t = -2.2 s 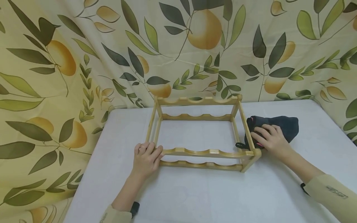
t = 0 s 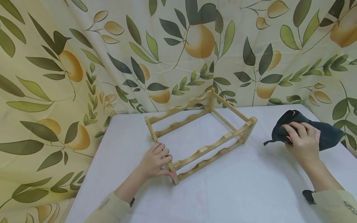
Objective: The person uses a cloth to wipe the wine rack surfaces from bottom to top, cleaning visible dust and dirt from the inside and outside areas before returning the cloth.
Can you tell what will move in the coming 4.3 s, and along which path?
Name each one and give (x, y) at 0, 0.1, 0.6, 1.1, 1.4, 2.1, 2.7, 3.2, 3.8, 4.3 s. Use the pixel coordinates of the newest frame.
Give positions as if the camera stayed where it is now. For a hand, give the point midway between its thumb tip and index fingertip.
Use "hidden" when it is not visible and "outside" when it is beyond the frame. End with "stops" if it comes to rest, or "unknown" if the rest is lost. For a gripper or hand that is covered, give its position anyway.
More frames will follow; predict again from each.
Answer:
wooden wine rack: (199, 133) (196, 133) (191, 134) (195, 134) (195, 134) (200, 136) (206, 136) (211, 133) stops
dark navy cloth with pink trim: (306, 131) (306, 131) (300, 132) (297, 132) (297, 131) (297, 129) (296, 129) (298, 128) (300, 126) (269, 154)
left hand: (178, 167) (180, 169) (202, 175) (200, 163) (172, 150) (182, 157) (195, 161) (203, 160) (201, 159) (199, 159)
right hand: (291, 131) (292, 131) (287, 130) (284, 132) (284, 131) (284, 130) (285, 129) (286, 129) (285, 127) (252, 157)

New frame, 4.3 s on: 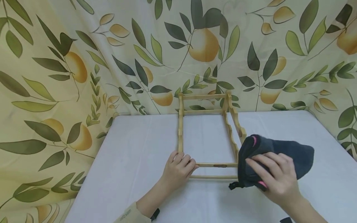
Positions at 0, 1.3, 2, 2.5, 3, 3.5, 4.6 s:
dark navy cloth with pink trim: (274, 161) (231, 167) (231, 168) (230, 170) (236, 167) (235, 165) (275, 156)
left hand: (201, 164) (201, 163) (201, 163) (201, 163) (201, 164) (201, 163) (204, 173)
right hand: (256, 164) (212, 175) (215, 171) (213, 173) (217, 170) (217, 169) (253, 153)

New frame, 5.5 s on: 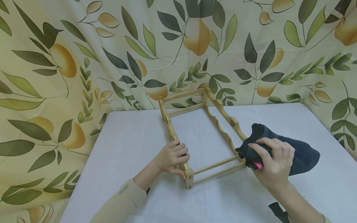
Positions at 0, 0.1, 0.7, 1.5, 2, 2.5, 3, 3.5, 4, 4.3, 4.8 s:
wooden wine rack: (201, 133) (201, 132) (198, 135) (192, 131) (192, 131) (192, 131) (193, 131) (194, 127) (196, 124) (199, 122) (201, 121)
dark navy cloth with pink trim: (279, 151) (280, 151) (283, 149) (286, 148) (284, 146) (284, 145) (283, 144) (284, 145) (277, 146) (264, 146) (233, 142)
left hand: (192, 168) (194, 170) (205, 174) (218, 161) (175, 135) (160, 129) (161, 130) (168, 135) (176, 137) (180, 136) (182, 136)
right hand: (257, 146) (258, 145) (262, 141) (265, 138) (263, 136) (263, 136) (263, 137) (264, 137) (259, 137) (246, 141) (218, 141)

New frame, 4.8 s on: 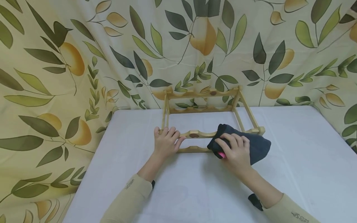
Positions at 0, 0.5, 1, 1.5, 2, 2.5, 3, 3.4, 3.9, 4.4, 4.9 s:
dark navy cloth with pink trim: (240, 144) (239, 138) (239, 138) (240, 140) (238, 145) (242, 148) (241, 147) (238, 146) (231, 145) (208, 140) (205, 137)
right hand: (224, 143) (222, 140) (223, 140) (223, 143) (221, 149) (223, 150) (222, 151) (221, 150) (213, 148) (192, 145) (191, 141)

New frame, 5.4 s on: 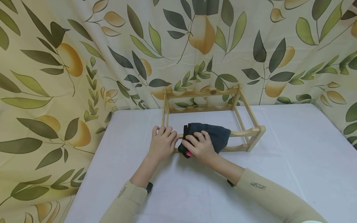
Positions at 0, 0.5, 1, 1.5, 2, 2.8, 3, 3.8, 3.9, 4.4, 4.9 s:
dark navy cloth with pink trim: (205, 138) (209, 144) (207, 145) (209, 146) (211, 146) (206, 145) (209, 147) (224, 111) (227, 105) (228, 80) (224, 88)
right hand: (190, 141) (195, 146) (193, 146) (195, 148) (197, 149) (192, 147) (195, 149) (204, 116) (206, 108) (209, 85) (212, 97)

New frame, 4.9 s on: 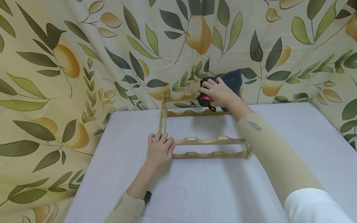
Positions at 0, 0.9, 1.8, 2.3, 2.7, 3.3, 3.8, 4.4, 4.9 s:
dark navy cloth with pink trim: (221, 88) (225, 96) (226, 96) (221, 95) (222, 97) (225, 100) (225, 100) (226, 101) (215, 95)
right hand: (210, 97) (214, 103) (215, 99) (211, 101) (211, 106) (213, 109) (214, 110) (214, 110) (206, 106)

